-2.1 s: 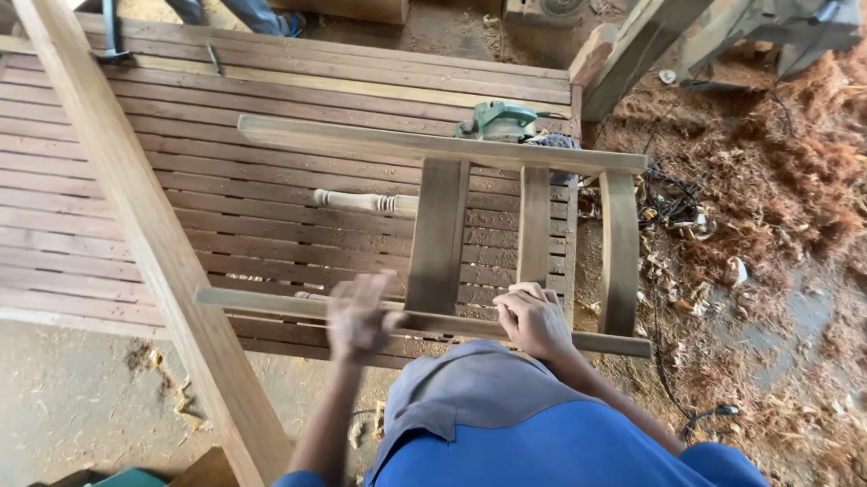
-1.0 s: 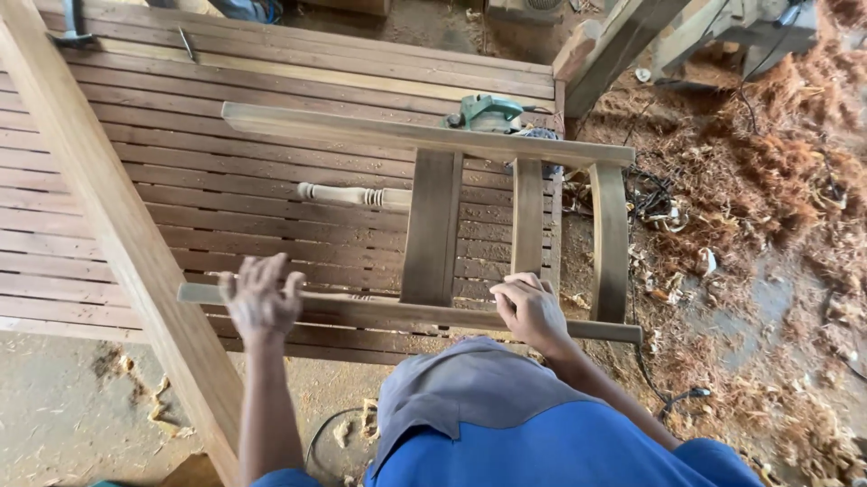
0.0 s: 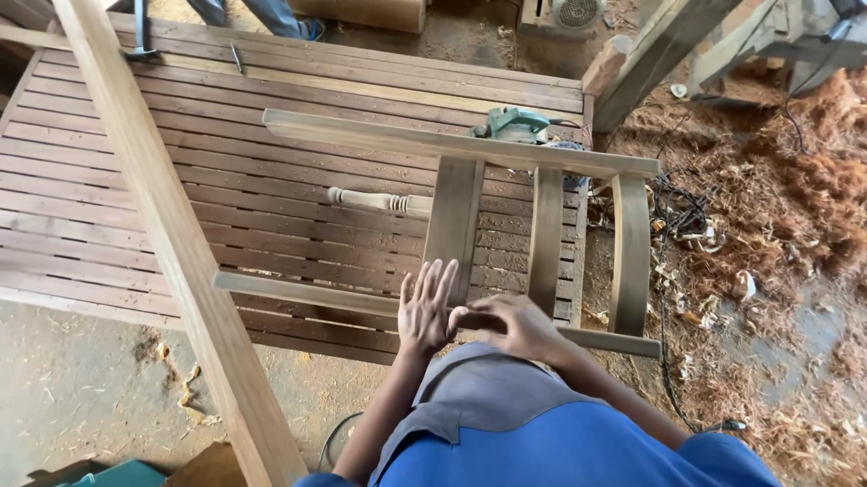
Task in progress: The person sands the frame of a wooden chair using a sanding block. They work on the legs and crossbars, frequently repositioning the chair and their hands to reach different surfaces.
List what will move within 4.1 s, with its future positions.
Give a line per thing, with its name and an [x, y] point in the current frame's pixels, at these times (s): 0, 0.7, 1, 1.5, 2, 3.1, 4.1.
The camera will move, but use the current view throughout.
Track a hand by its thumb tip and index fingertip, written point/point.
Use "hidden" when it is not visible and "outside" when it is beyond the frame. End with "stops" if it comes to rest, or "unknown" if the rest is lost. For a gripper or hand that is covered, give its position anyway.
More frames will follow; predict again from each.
reddish-brown sanding block: [457, 308] hidden hidden hidden [445, 313] [486, 305] [559, 290]
left hand: [469, 310]/[454, 262] [448, 316]/[449, 292] [456, 338]/[455, 312] [452, 335]/[442, 307] [449, 330]/[440, 299] [484, 304]/[477, 288] [253, 269]/[248, 275]
right hand: [478, 328]/[475, 305] [437, 333]/[441, 304] [452, 313]/[438, 298] [449, 324]/[433, 299] [444, 329]/[433, 293] [493, 311]/[481, 293] [558, 298]/[569, 305]

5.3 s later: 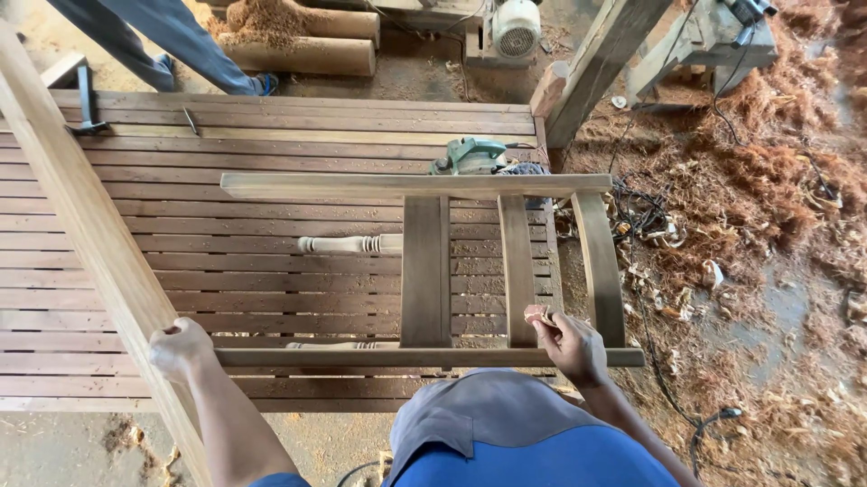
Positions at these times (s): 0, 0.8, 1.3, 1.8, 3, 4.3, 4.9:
wooden chair frame: [427, 273] [425, 275] [431, 278] [431, 278] [430, 295] [430, 287] [427, 285]
reddish-brown sanding block: [536, 314] [535, 322] [609, 401] [597, 376] [680, 246] [468, 176] [464, 170]
left hand: [177, 324]/[181, 329] [228, 352]/[202, 369] [415, 412]/[409, 416] [292, 412]/[317, 371] [245, 343]/[276, 311] [401, 391]/[388, 420] [384, 388]/[378, 405]
right hand: [539, 324]/[541, 323] [537, 324]/[547, 333] [585, 410]/[598, 413] [607, 353]/[595, 350] [695, 249]/[690, 229] [473, 167]/[479, 170] [466, 161]/[474, 162]

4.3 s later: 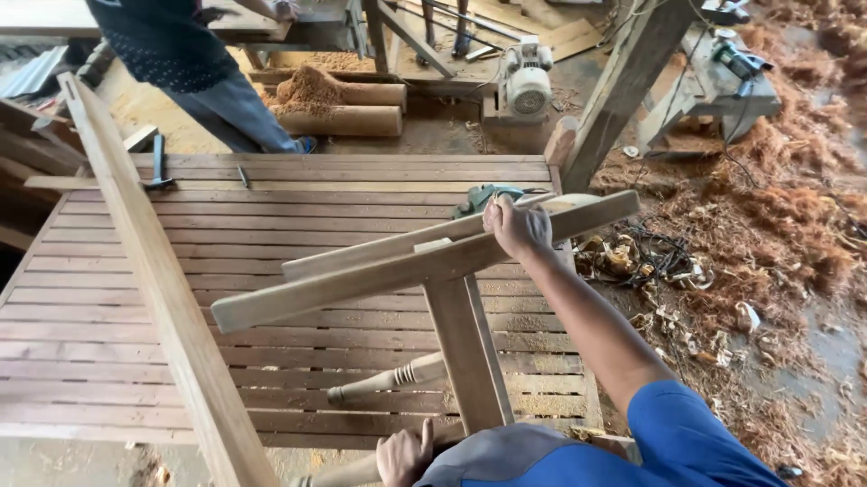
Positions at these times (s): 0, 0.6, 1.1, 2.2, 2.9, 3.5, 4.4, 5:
wooden chair frame: [458, 318] [455, 317] [450, 314] [465, 349] [461, 326] [469, 300] stops
reddish-brown sanding block: [492, 212] [487, 209] [483, 201] [505, 230] [496, 211] [498, 252] [500, 310] [479, 256]
left hand: [431, 418]/[418, 450] [415, 413]/[409, 432] [418, 410]/[410, 425] [407, 436]/[402, 452] [412, 410]/[401, 428] [412, 360]/[404, 373] [415, 366]/[407, 381] [417, 363]/[408, 371]
right hand: [496, 204]/[501, 207] [489, 201]/[496, 202] [486, 189]/[490, 199] [512, 220]/[520, 215] [501, 200]/[505, 210] [517, 198]/[514, 204] [502, 312]/[502, 324] [479, 245]/[491, 251]

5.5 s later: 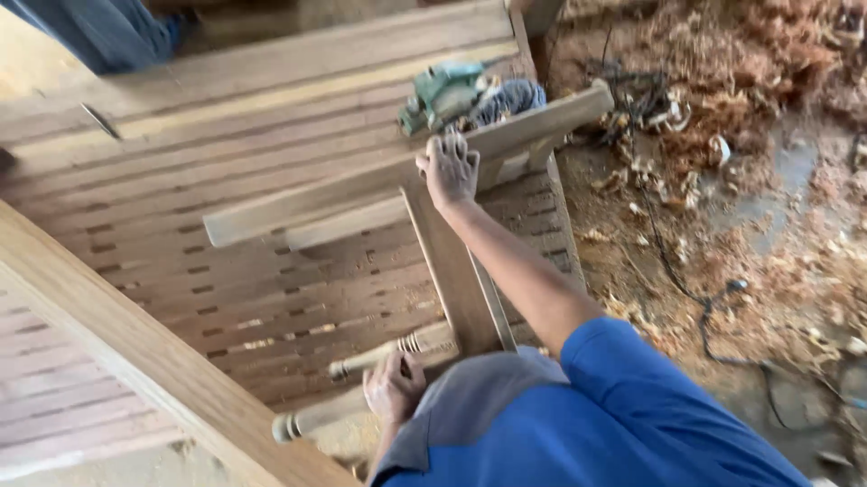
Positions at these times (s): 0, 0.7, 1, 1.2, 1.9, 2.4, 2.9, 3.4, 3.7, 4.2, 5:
wooden chair frame: [450, 257] [434, 244] [436, 233] [434, 240] [460, 227] [449, 231] [454, 231] [456, 234] [466, 237] [463, 230] [454, 234]
reddish-brown sanding block: [452, 214] [450, 226] [449, 232] [446, 219] [434, 201] [436, 195] [438, 194] [439, 205] [447, 224] [438, 165] [436, 170]
left hand: [406, 355]/[409, 363] [427, 302]/[406, 277] [453, 266]/[447, 230] [446, 239]/[441, 203] [438, 207]/[420, 176] [434, 198]/[429, 169] [434, 201]/[428, 171] [440, 216]/[425, 186] [448, 230]/[433, 201] [443, 170]/[422, 144] [440, 158]/[426, 136]
right hand: [422, 160]/[433, 159] [443, 245]/[444, 225] [455, 257]/[446, 238] [453, 257]/[445, 237] [451, 258]/[451, 234] [448, 262]/[450, 240] [450, 263]/[453, 242] [446, 263]/[451, 243] [459, 278]/[463, 255] [470, 274]/[458, 251] [467, 277]/[459, 253]

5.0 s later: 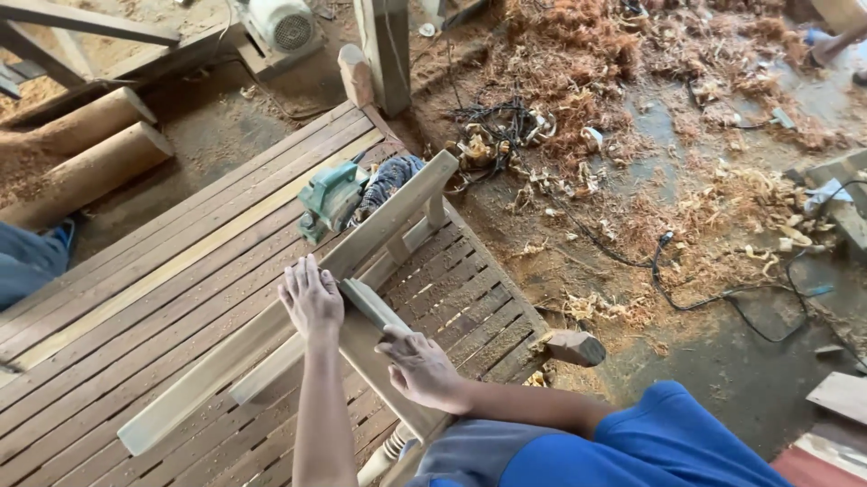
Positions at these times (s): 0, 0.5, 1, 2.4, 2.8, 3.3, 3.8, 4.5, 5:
wooden chair frame: [363, 335] [368, 335] [369, 347] [357, 343] [357, 339] [357, 341] [357, 341] [355, 342] [381, 356]
reddish-brown sanding block: [326, 282] [326, 285] [341, 312] [386, 365] [387, 363] [386, 366] [386, 364] [386, 366] [345, 318]
left hand: [324, 271]/[306, 256] [335, 297]/[306, 279] [349, 319]/[325, 296] [406, 387]/[384, 358] [403, 378]/[383, 348] [402, 379]/[383, 348] [402, 379]/[384, 349] [401, 380]/[383, 350] [358, 335]/[334, 313]
right hand: [391, 371]/[376, 351] [390, 368]/[374, 349] [390, 372]/[375, 349] [397, 363]/[382, 345] [401, 364]/[384, 350] [400, 365]/[385, 352] [401, 366]/[386, 353] [399, 366]/[384, 353] [419, 379]/[406, 355]

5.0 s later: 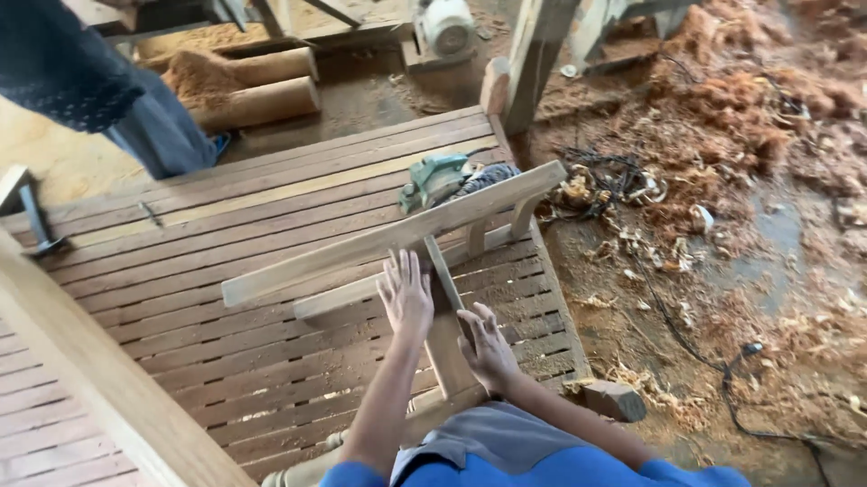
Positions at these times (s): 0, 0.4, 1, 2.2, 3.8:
reddish-brown sanding block: [421, 266] [415, 237] [454, 351] [454, 359] hidden
left hand: [426, 284]/[414, 259] [415, 242]/[402, 220] [448, 367]/[449, 334] [440, 294]/[426, 266] [391, 416]/[387, 414]
right hand: [463, 341]/[460, 316] [498, 360]/[499, 342] [467, 365]/[465, 331] [470, 351]/[462, 350] [444, 306]/[454, 294]

